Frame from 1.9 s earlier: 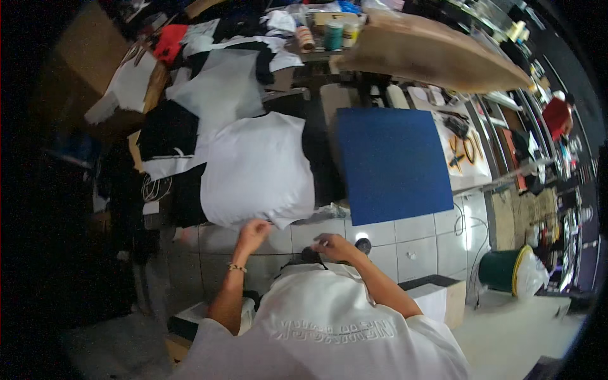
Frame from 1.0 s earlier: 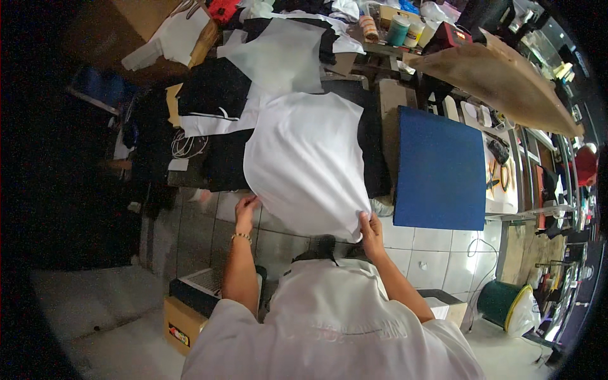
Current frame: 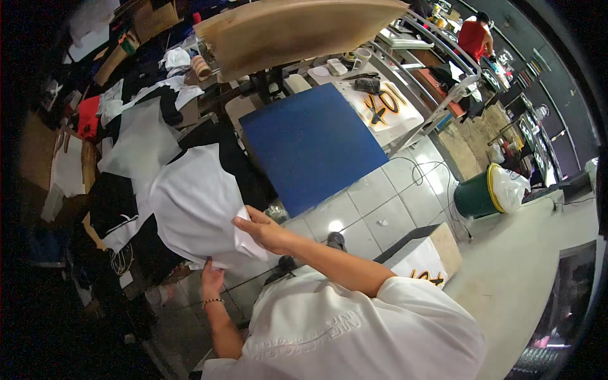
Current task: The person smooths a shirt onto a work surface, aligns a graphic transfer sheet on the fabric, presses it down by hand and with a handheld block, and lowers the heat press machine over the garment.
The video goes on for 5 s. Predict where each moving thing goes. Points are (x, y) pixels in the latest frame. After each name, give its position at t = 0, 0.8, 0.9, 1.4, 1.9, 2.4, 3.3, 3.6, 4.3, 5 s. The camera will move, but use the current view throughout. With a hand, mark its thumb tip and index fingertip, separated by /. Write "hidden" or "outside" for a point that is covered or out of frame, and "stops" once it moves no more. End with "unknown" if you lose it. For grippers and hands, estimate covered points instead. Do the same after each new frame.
white sleeveless shirt panel: (199, 207) (303, 151) (307, 123) (330, 160) (315, 175) (316, 174) (306, 156) (300, 160) (298, 154) (299, 154)
left hand: (207, 257)/(212, 251) (113, 111)/(118, 96) (138, 71)/(146, 62) (253, 208)/(250, 206) (289, 250)/(291, 252) (292, 256)/(288, 259) (248, 188)/(241, 187) (238, 141)/(229, 141) (239, 138)/(234, 134) (270, 147)/(254, 132)
right hand: (235, 214)/(228, 211) (383, 17)/(358, 19) (386, 13)/(364, 16) (399, 130)/(392, 131) (388, 186)/(389, 189) (390, 191)/(387, 191) (355, 145)/(358, 134) (316, 107)/(318, 106) (314, 108)/(312, 101) (314, 140)/(308, 118)

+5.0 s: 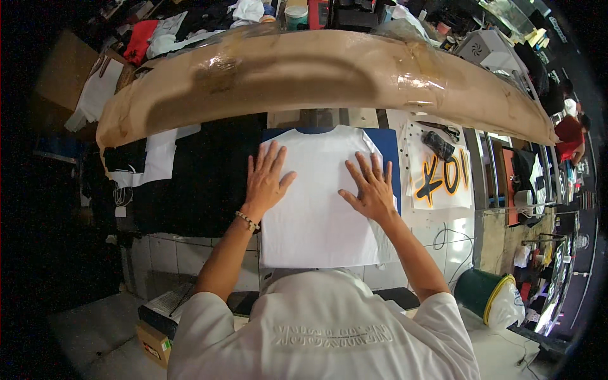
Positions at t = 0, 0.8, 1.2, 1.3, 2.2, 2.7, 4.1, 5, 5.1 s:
white sleeveless shirt panel: (319, 195) (336, 205) (339, 214) (339, 214) (357, 261) (412, 352) (338, 209) stops
left hand: (292, 172)/(282, 146) (318, 226)/(321, 223) (331, 252)/(332, 248) (330, 251)/(331, 247) (368, 249)/(383, 235) (322, 365)/(319, 359) (290, 158)/(284, 151) (288, 146)/(283, 143) (286, 146)/(283, 144)
right hand: (343, 188)/(350, 159) (356, 182)/(340, 190) (337, 222)/(356, 209) (340, 222)/(358, 210) (393, 250)/(390, 242) (488, 335)/(482, 324) (389, 163)/(396, 149) (399, 166)/(401, 169) (399, 165)/(401, 169)

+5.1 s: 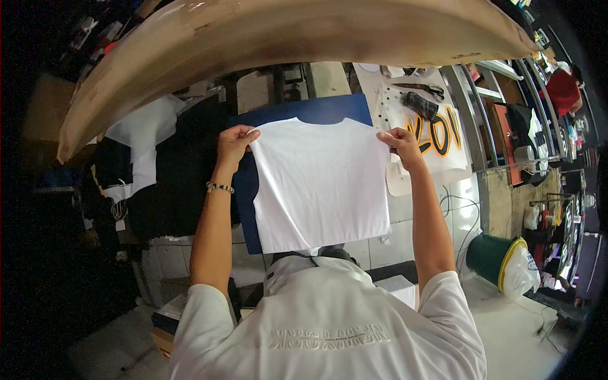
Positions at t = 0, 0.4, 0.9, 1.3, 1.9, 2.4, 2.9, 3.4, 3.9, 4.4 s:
white sleeveless shirt panel: (321, 182) (315, 177) (317, 180) (315, 180) (319, 181) (331, 184) (333, 184) (311, 183) (317, 186) (314, 197)
left hand: (258, 130)/(255, 129) (242, 130)/(238, 123) (308, 190)/(297, 160) (289, 181)/(278, 159) (258, 134)/(256, 131) (306, 214)/(306, 213) (307, 218)/(308, 217) (240, 156)/(232, 146) (271, 250)/(270, 249) (250, 253)/(249, 254)
right hand: (380, 132)/(383, 136) (369, 115)/(373, 112) (328, 200)/(333, 170) (340, 205)/(345, 177) (304, 158)/(301, 159) (318, 186)/(317, 179) (325, 188)/(322, 183) (351, 160)/(355, 144) (390, 222)/(390, 225) (390, 220)/(394, 224)

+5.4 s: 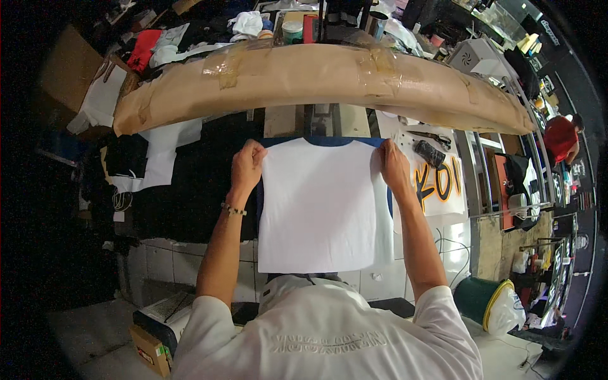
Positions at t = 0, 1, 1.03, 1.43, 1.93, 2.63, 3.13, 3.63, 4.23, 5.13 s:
left hand: (265, 148)/(261, 148) (261, 260)/(257, 264) (261, 261)/(256, 265) (260, 265)/(256, 265) (257, 269)/(252, 269) (259, 238)/(256, 238) (257, 209)/(254, 211) (249, 209)/(251, 212) (271, 272)/(268, 271) (269, 197)/(253, 180)
right hand: (378, 149)/(385, 146) (390, 254)/(388, 255) (390, 255)/(389, 258) (392, 259)/(396, 261) (393, 259)/(398, 261) (392, 246)/(394, 248) (392, 223)/(394, 226) (394, 225)/(395, 227) (387, 265)/(395, 252) (353, 221)/(369, 196)

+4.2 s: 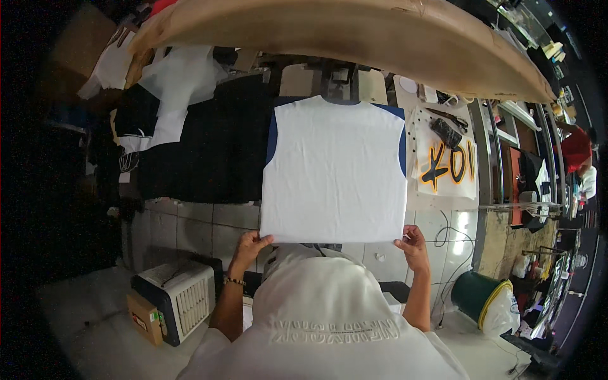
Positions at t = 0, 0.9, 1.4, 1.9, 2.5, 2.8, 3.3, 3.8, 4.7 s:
heat press upper platen with tan cover: (347, 32) (347, 32) (347, 32) (347, 32) (347, 32) (347, 32) hidden hidden (383, 163)
left hand: (273, 239)/(270, 237) (278, 159)/(262, 141) (267, 227)/(265, 223) (261, 233)/(251, 227) (276, 190)/(266, 174) (303, 166)/(279, 143) unknown
right hand: (394, 242)/(402, 229) (363, 191)/(381, 166) (396, 228)/(394, 228) (393, 242)/(398, 232) (389, 210)/(405, 192) (356, 193)/(372, 167) (418, 178)/(426, 173) (434, 140)/(448, 123) (402, 175)/(419, 165)

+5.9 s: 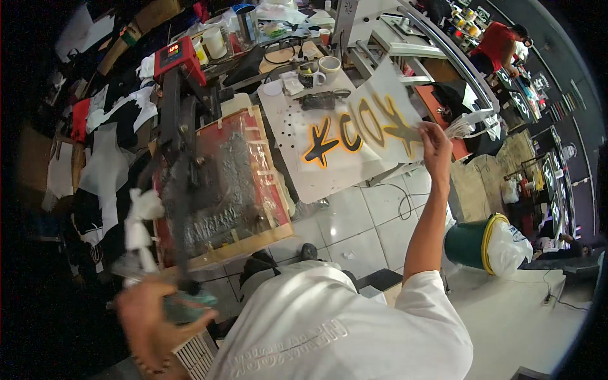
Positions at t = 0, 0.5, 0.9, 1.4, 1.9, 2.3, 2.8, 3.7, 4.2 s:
heat press upper platen with tan cover: (219, 190) (198, 141) (187, 110) (179, 82) stops
KOI graphic transfer sheet: (385, 119) (402, 152) (364, 173) (217, 204) (230, 208) (214, 195) (214, 192) (211, 189) (211, 184)
right hand: (422, 128)/(423, 123) (433, 150)/(433, 147) (392, 146)/(395, 149) (190, 241)/(189, 231) (272, 195)/(275, 181) (269, 197)/(271, 184) (247, 225)/(247, 189) (234, 221)/(235, 188) (230, 218)/(233, 185)

